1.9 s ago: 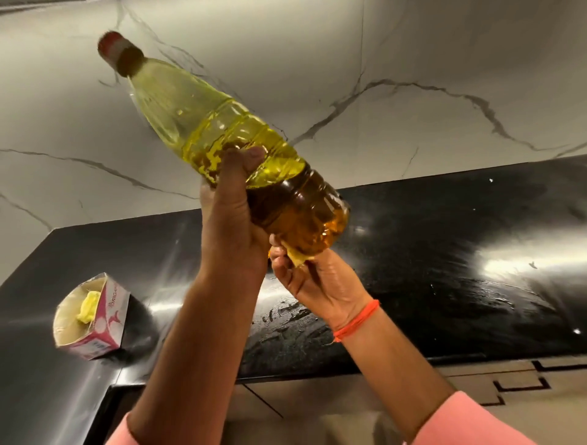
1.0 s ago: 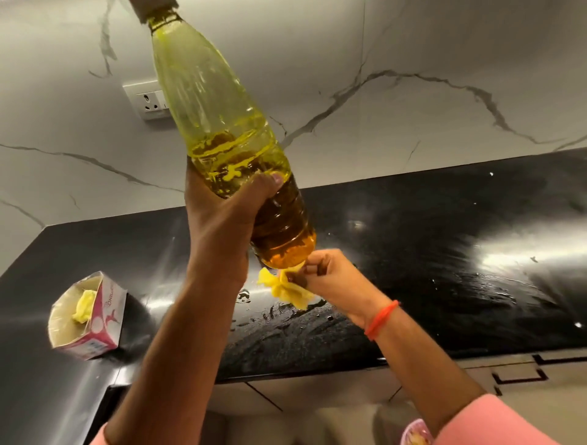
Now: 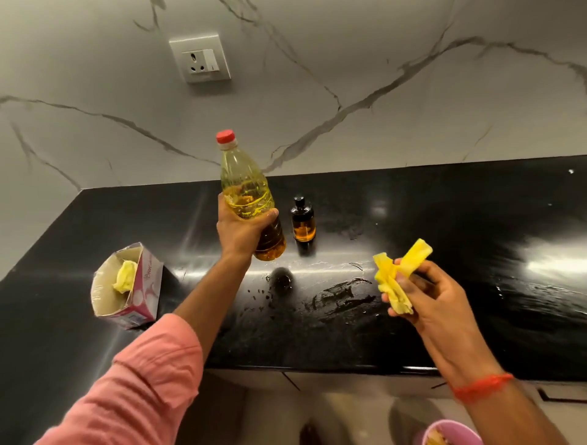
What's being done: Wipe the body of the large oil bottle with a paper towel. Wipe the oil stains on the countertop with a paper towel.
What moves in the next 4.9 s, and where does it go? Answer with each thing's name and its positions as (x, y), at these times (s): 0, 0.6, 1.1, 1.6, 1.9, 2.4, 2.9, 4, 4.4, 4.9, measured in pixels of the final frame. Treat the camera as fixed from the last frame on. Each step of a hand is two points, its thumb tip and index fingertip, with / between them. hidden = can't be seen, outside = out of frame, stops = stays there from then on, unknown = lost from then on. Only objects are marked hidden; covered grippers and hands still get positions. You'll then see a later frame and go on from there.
crumpled yellow paper towel: (398, 273) (413, 307) (445, 313) (536, 322) (543, 334) (520, 322) (415, 298) (370, 291) (369, 283) (405, 285)
left hand: (277, 213)/(244, 193) (272, 209)/(243, 195) (275, 219)/(234, 195) (279, 324)/(254, 287) (326, 357)/(320, 323) (354, 352)/(346, 321) (338, 345)/(335, 319) (310, 337)/(312, 313) (308, 336)/(308, 310) (301, 344)/(301, 318)
right hand: (399, 274)/(394, 263) (409, 310)/(413, 298) (462, 328)/(453, 309) (549, 325)/(548, 315) (545, 337)/(549, 324) (530, 328)/(526, 327) (411, 307)/(405, 305) (374, 308)/(371, 309) (376, 296)/(372, 295) (416, 296)/(412, 295)

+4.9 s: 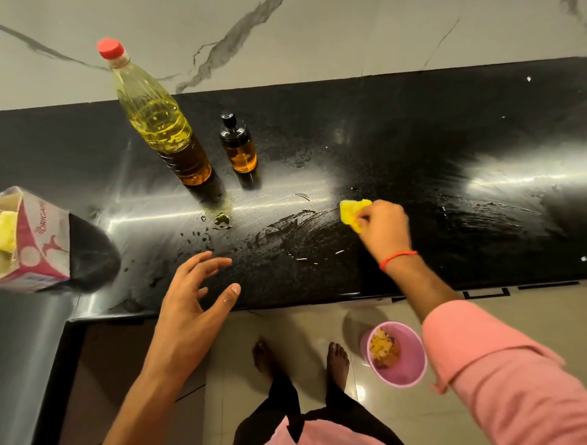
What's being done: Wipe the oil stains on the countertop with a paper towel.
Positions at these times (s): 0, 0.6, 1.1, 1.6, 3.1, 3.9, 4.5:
crumpled yellow paper towel: (353, 213) (371, 240) (363, 244) (308, 248) (425, 224) (310, 238) (211, 261)
left hand: (235, 288)/(233, 261) (250, 282)/(248, 255) (241, 288)/(239, 261) (257, 284)/(256, 257) (249, 275)/(249, 249) (221, 280)/(218, 254) (184, 291)/(178, 266)
right hand: (363, 223)/(359, 223) (395, 246)/(386, 240) (367, 257)/(362, 233) (304, 264)/(300, 263) (437, 235)/(436, 233) (327, 244)/(327, 248) (223, 264)/(216, 262)

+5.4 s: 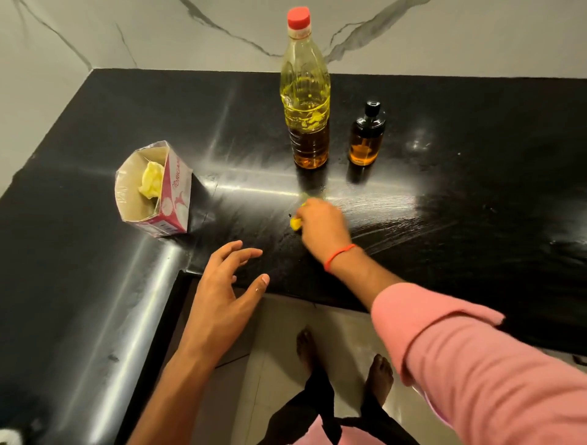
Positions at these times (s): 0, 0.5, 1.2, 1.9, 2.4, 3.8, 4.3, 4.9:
crumpled yellow paper towel: (296, 221) (376, 200) (331, 191) (353, 228) (496, 248) outside (431, 282) outside
left hand: (266, 277)/(263, 252) (257, 276)/(254, 251) (264, 268)/(262, 244) (291, 270)/(291, 244) (331, 263)/(335, 238) (346, 275)/(350, 250) (374, 265)/(371, 238) (376, 274)/(377, 247)
right hand: (311, 225)/(300, 222) (389, 204)/(384, 203) (344, 198)/(342, 197) (368, 240)/(360, 236) (515, 269)/(509, 265) outside/(582, 274) (445, 296)/(438, 295) outside

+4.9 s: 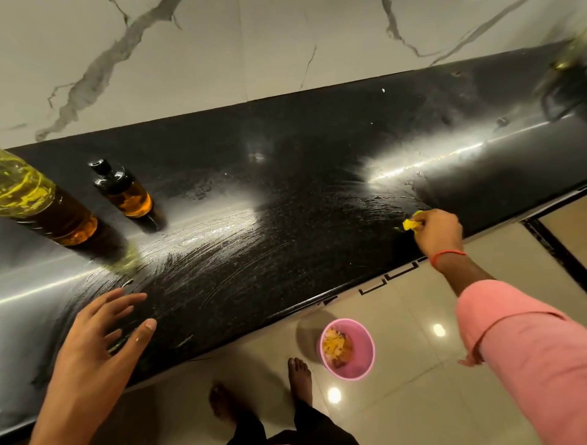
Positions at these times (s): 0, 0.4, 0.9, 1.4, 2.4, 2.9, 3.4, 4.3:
crumpled yellow paper towel: (412, 222) (227, 283) (361, 230) (102, 355) (88, 371) (153, 273) (31, 356) (115, 296)
left hand: (150, 330)/(148, 300) (162, 326)/(159, 296) (123, 347)/(120, 317) (71, 369)/(64, 339) outside outside outside (14, 379)/(20, 344)
right hand: (423, 232)/(412, 224) (242, 305)/(230, 301) (377, 242)/(369, 235) (114, 371)/(111, 368) (110, 385)/(89, 392) (163, 276)/(151, 276) (47, 351)/(40, 352) (130, 294)/(128, 292)

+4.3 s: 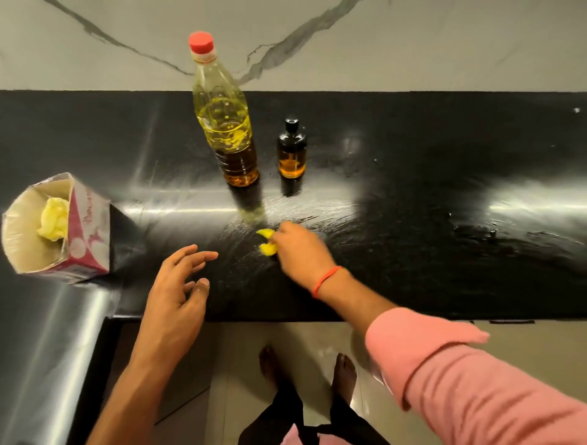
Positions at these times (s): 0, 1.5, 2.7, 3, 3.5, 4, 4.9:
crumpled yellow paper towel: (267, 241) (438, 253) (298, 280) (324, 231) (497, 289) (464, 366) hidden
left hand: (203, 281)/(219, 256) (239, 285)/(256, 262) (259, 284)/(277, 262) (264, 286)/(282, 263) (278, 280)/(298, 259) (288, 280)/(306, 259) (302, 280)/(318, 258)
right hand: (280, 245)/(275, 241) (450, 270)/(440, 262) (308, 296)/(298, 294) (341, 237)/(331, 229) (511, 305)/(506, 294) (469, 381)/(467, 374) (474, 395)/(473, 380)

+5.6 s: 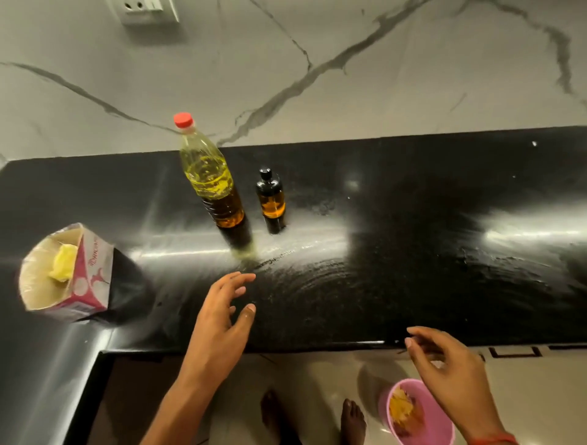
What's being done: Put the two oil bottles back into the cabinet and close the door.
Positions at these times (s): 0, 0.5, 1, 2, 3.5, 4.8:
small oil bottle with black cap: (270, 195) (270, 195) (270, 195) (273, 194) outside outside
left hand: (251, 307)/(256, 276) (225, 230)/(190, 208) (215, 218)/(195, 182) (242, 206)/(218, 185) unknown
right hand: (409, 347)/(409, 332) (302, 265)/(300, 253) (235, 221)/(247, 195) (260, 207)/(270, 190) outside outside

